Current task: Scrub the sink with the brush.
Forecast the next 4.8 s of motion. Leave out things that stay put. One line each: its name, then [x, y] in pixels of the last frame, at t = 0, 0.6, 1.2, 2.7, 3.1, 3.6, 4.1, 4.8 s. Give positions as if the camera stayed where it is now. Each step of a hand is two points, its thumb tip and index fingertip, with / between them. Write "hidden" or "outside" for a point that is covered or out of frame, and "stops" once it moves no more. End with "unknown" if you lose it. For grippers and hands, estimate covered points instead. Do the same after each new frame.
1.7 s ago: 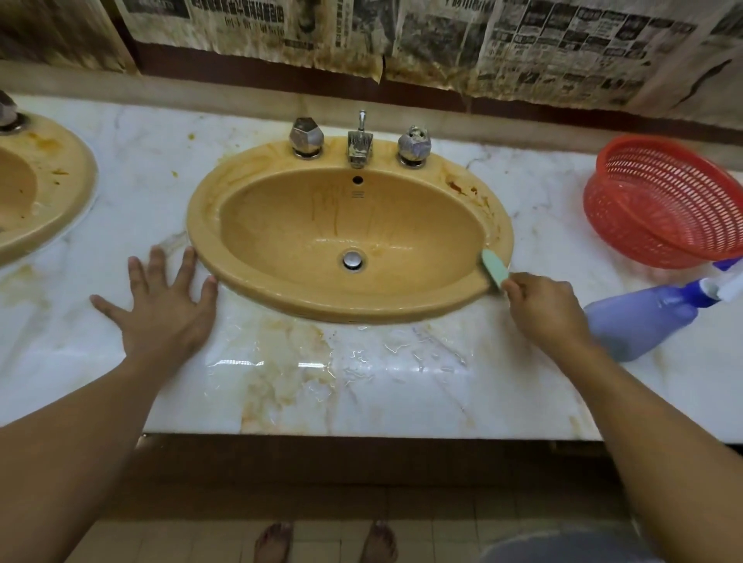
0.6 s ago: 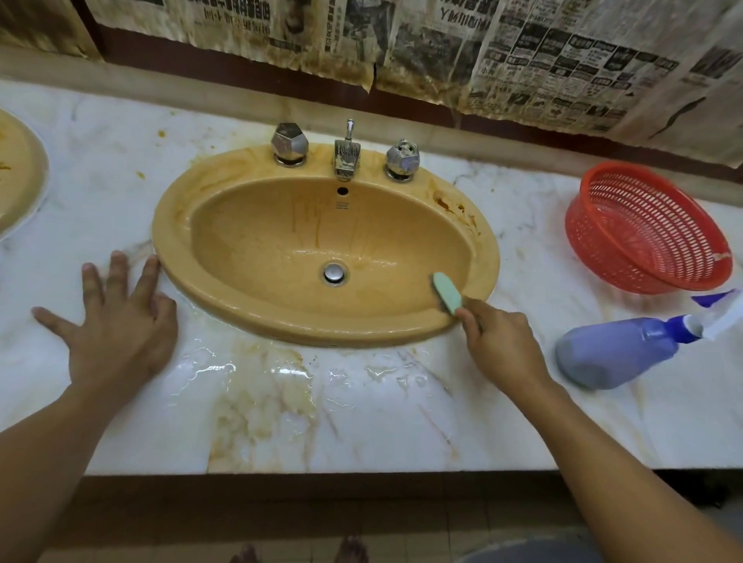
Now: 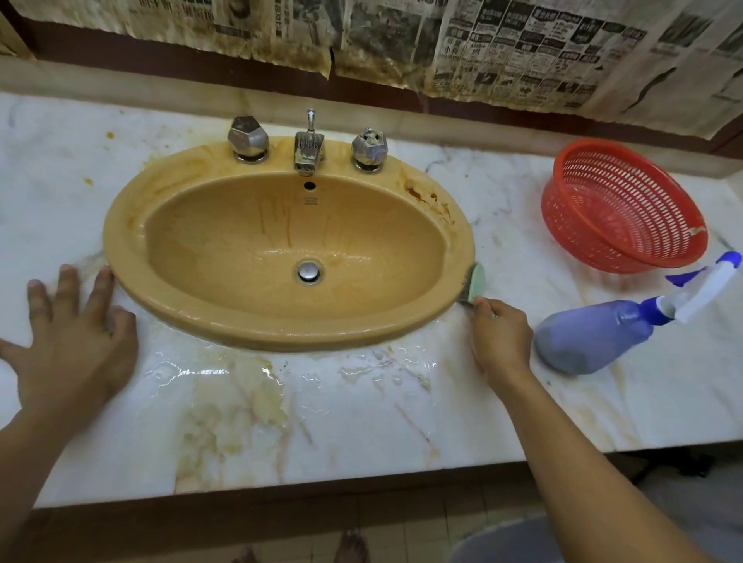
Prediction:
green scrub brush: [474, 287] [483, 269] [439, 187] [433, 215] [438, 200] [434, 184] [460, 198] [401, 173]
left hand: [113, 310]/[103, 273] [107, 301]/[96, 264] [113, 302]/[95, 267] [115, 298]/[101, 274] [114, 298]/[104, 265] [114, 295]/[100, 261] [112, 296]/[95, 259] [111, 292]/[92, 257]
right hand: [483, 301]/[465, 310] [492, 279]/[482, 284] [447, 194]/[447, 202] [449, 222]/[444, 208] [455, 208]/[449, 201] [450, 182]/[448, 190] [473, 201]/[480, 208] [415, 176]/[415, 190]

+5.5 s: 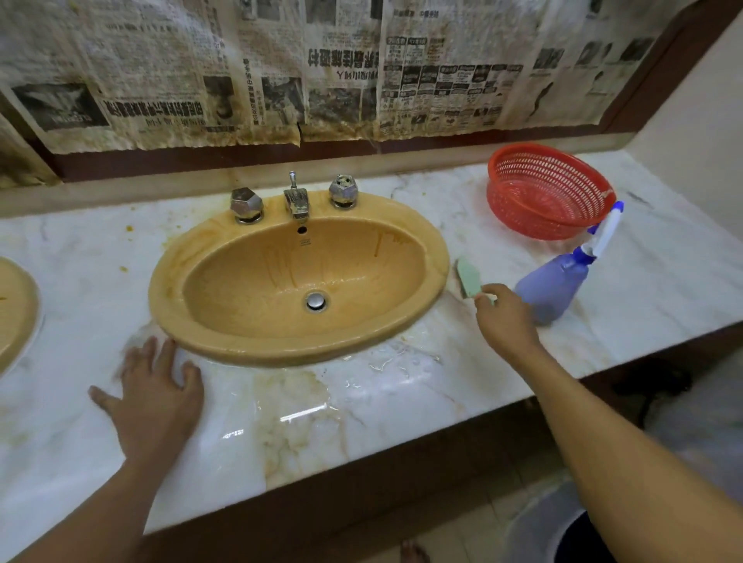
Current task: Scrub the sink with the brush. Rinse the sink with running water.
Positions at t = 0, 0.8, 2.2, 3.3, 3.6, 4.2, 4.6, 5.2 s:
green scrub brush: [470, 281] [488, 269] hidden [469, 258] stops
left hand: [186, 366]/[170, 345] [205, 392]/[189, 362] [220, 285]/[210, 266] [249, 286]/[253, 278] [264, 282]/[267, 268] [277, 280]/[287, 263] [272, 307]/[285, 280] [265, 281]/[285, 262]
right hand: [482, 295]/[482, 287] [487, 302]/[493, 277] [320, 185]/[342, 177] [335, 217]/[325, 220] [308, 238]/[296, 242] [314, 227]/[291, 243] [331, 218]/[306, 244] [322, 229]/[289, 243]

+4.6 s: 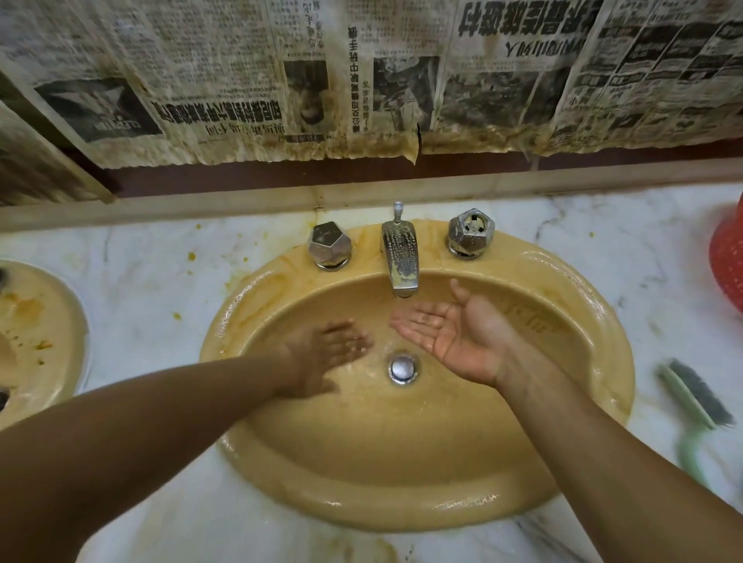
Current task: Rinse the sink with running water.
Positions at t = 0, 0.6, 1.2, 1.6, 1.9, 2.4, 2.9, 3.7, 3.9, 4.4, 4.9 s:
left hand: [347, 378]/[368, 338] [343, 341]/[370, 317] [338, 397]/[350, 357] [330, 382]/[345, 344] [342, 440]/[356, 414] [329, 435]/[346, 406] [359, 453]/[368, 430] [379, 444]/[380, 416] [501, 447]/[494, 419] [316, 402]/[332, 368] [330, 407]/[340, 367]
right hand: [445, 281]/[403, 310] [429, 292]/[380, 303] [373, 319]/[342, 342] [382, 302]/[359, 307] [373, 353]/[374, 387] [326, 350]/[315, 386] [371, 332]/[350, 361] [448, 400]/[455, 443] [490, 339]/[493, 370] [375, 302]/[346, 319] [387, 300]/[361, 315]

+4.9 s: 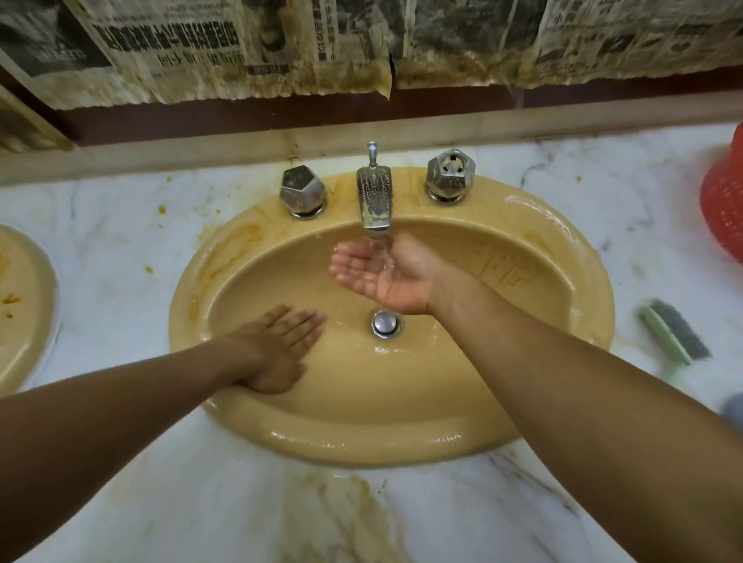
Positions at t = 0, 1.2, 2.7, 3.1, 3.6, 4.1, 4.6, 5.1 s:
left hand: [310, 360]/[321, 322] [543, 342]/[513, 314] [388, 233]/[428, 261] [420, 254]/[460, 289] [385, 220]/[429, 247] [405, 228]/[448, 262] [372, 233]/[413, 262] [429, 264]/[465, 297]
right hand: [361, 247]/[334, 261] [518, 276]/[510, 319] [496, 304]/[475, 268] [475, 297]/[450, 261] [456, 284]/[422, 266] [442, 300]/[429, 280] [494, 350]/[483, 306] [472, 357]/[460, 318]

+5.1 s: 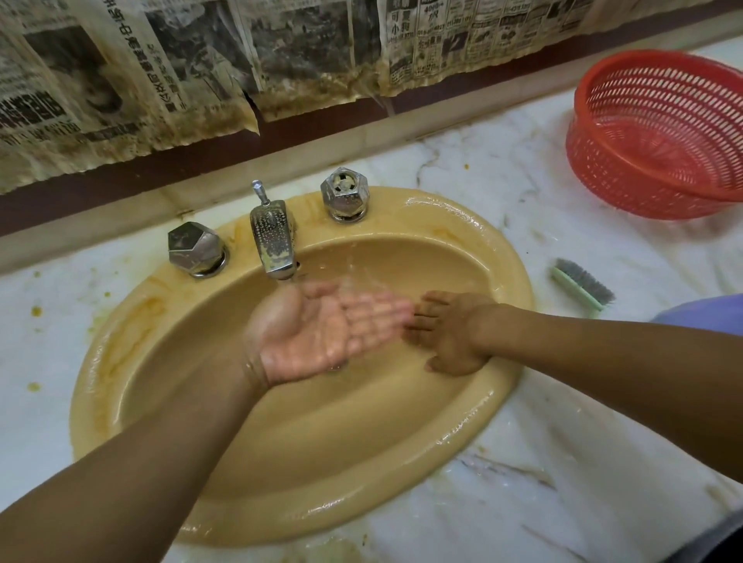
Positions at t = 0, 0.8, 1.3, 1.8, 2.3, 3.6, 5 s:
left hand: [347, 288]/[393, 308] [338, 310]/[381, 326] [188, 324]/[184, 304] [275, 247]/[275, 216] [285, 288]/[290, 210] [240, 235]/[284, 239] [254, 277]/[237, 219]
right hand: [421, 361]/[401, 325] [401, 405]/[393, 393] [287, 272]/[273, 276] [312, 238]/[292, 255] [349, 241]/[330, 256] [305, 264]/[277, 271] [248, 151]/[245, 180]

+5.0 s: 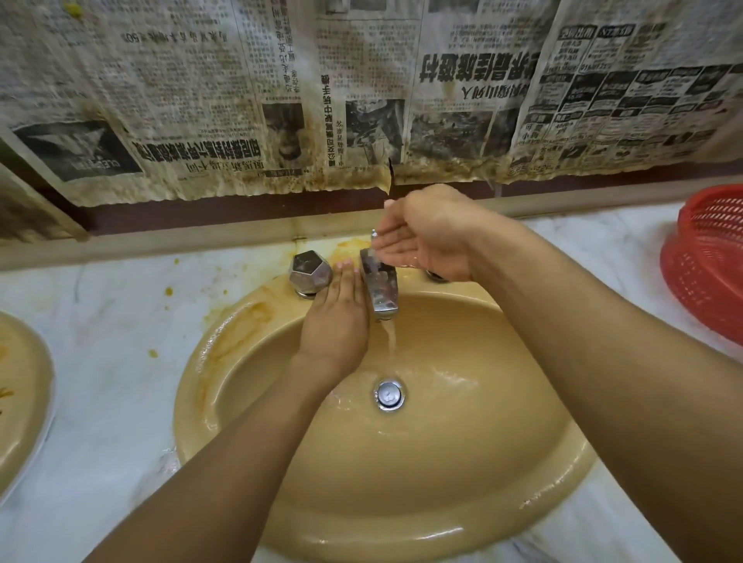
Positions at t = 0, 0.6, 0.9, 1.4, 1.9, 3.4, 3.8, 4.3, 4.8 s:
left hand: [349, 309]/[350, 257] [350, 321]/[349, 264] [346, 325]/[354, 264] [293, 326]/[310, 297] [333, 253]/[329, 262] [339, 286]/[317, 249] [280, 330]/[270, 286] [324, 324]/[290, 259] [272, 365]/[268, 299]
right hand: [390, 212]/[379, 232] [411, 313]/[389, 319] [384, 221]/[373, 236] [397, 318]/[372, 324] [326, 200]/[315, 230] [319, 233]/[309, 251] [392, 310]/[368, 314] [366, 240]/[345, 266] [443, 287]/[419, 292]

